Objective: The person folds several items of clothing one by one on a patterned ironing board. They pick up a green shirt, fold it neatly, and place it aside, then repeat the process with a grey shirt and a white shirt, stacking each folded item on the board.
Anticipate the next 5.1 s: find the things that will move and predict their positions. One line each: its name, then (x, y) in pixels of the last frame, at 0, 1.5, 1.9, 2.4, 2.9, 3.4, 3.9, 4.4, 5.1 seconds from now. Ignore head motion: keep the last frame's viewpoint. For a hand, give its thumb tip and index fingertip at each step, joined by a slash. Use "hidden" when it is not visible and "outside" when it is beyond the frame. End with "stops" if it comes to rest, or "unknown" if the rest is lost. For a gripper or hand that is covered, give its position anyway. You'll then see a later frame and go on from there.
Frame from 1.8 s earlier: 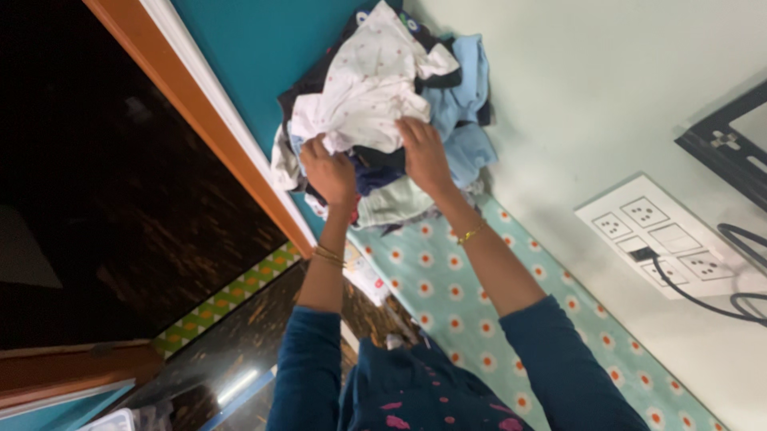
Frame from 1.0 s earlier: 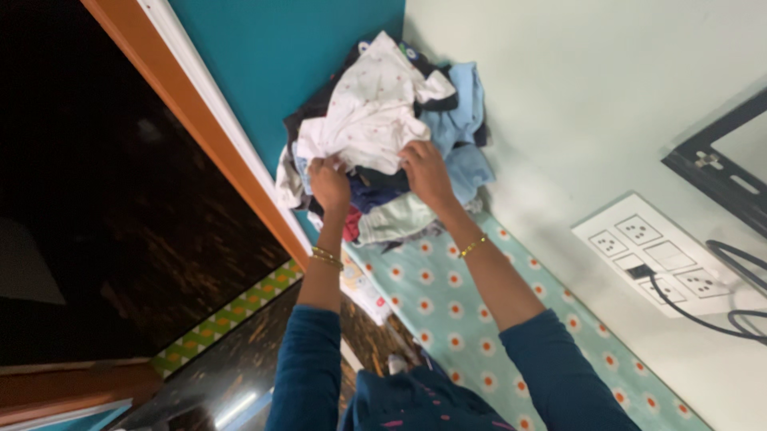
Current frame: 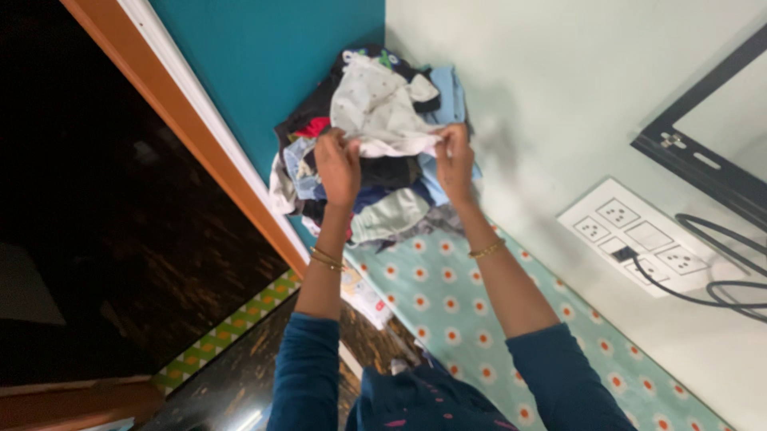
white dotted shirt: (379, 117) (534, 235) (577, 290) (622, 331) (654, 371) (649, 403) (548, 357) (530, 343) (539, 350)
left hand: (359, 140)/(343, 131) (500, 200)/(493, 187) (559, 243)/(540, 227) (595, 287)/(582, 269) (645, 344)/(631, 325) (636, 383)/(620, 366) (501, 329)/(491, 319) (473, 315)/(464, 300) (526, 273)/(518, 267)
right hand: (439, 137)/(441, 135) (608, 237)/(615, 244) (670, 290)/(683, 298) (712, 343)/(726, 351) (747, 374)/(764, 374) (741, 348)/(753, 338) (565, 302)/(568, 294) (570, 328)/(574, 311) (626, 386)/(626, 387)

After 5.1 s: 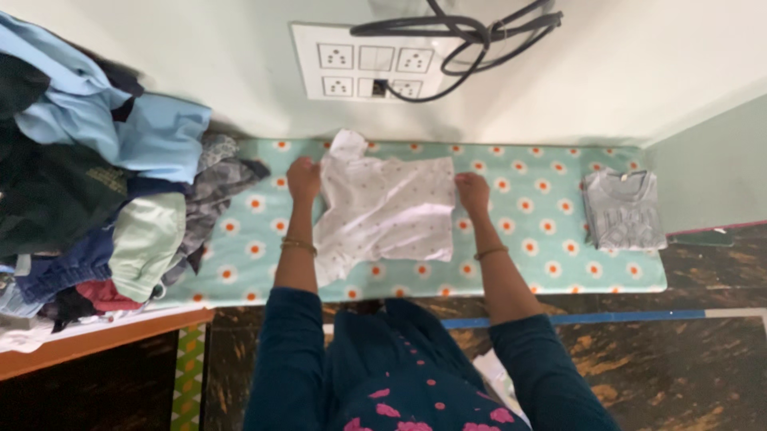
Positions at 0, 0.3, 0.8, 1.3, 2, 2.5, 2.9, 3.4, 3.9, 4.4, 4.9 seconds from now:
left hand: (321, 157)/(312, 157) (332, 159)/(319, 155) (324, 158)/(312, 154) (321, 207)/(302, 225) (319, 251)/(310, 238) (328, 229)/(321, 230) (335, 231)/(322, 228) (324, 227)/(308, 232) (305, 211)/(294, 212) (358, 234)/(356, 211) (360, 233)/(342, 202)
right hand: (454, 174)/(456, 173) (444, 163)/(452, 156) (444, 158)/(453, 147) (436, 210)/(451, 212) (446, 243)/(446, 224) (445, 233)/(462, 206) (381, 249)/(387, 218) (389, 250)/(401, 217) (391, 247)/(403, 214) (348, 246)/(353, 217) (385, 241)/(397, 210)

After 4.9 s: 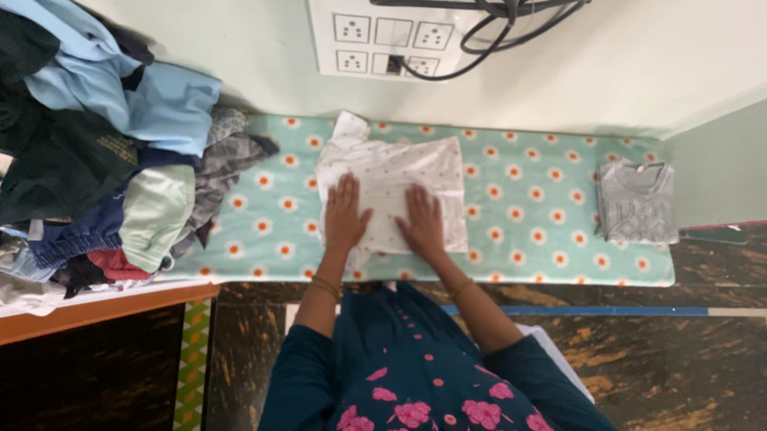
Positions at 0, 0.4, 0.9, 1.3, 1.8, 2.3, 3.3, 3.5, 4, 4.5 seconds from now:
left hand: (373, 211)/(355, 179) (371, 203)/(351, 175) (381, 202)/(369, 170) (370, 187)/(350, 158) (389, 190)/(383, 160) (390, 188)/(366, 142) (388, 181)/(369, 144) (382, 181)/(373, 152) (379, 189)/(367, 158) (380, 202)/(373, 173)
right hand: (397, 220)/(411, 189) (415, 207)/(436, 180) (380, 207)/(386, 175) (425, 187)/(441, 159) (380, 191)/(386, 162) (419, 168)/(430, 140) (410, 167)/(427, 138) (383, 186)/(394, 152) (405, 184)/(421, 157) (377, 205)/(390, 176)

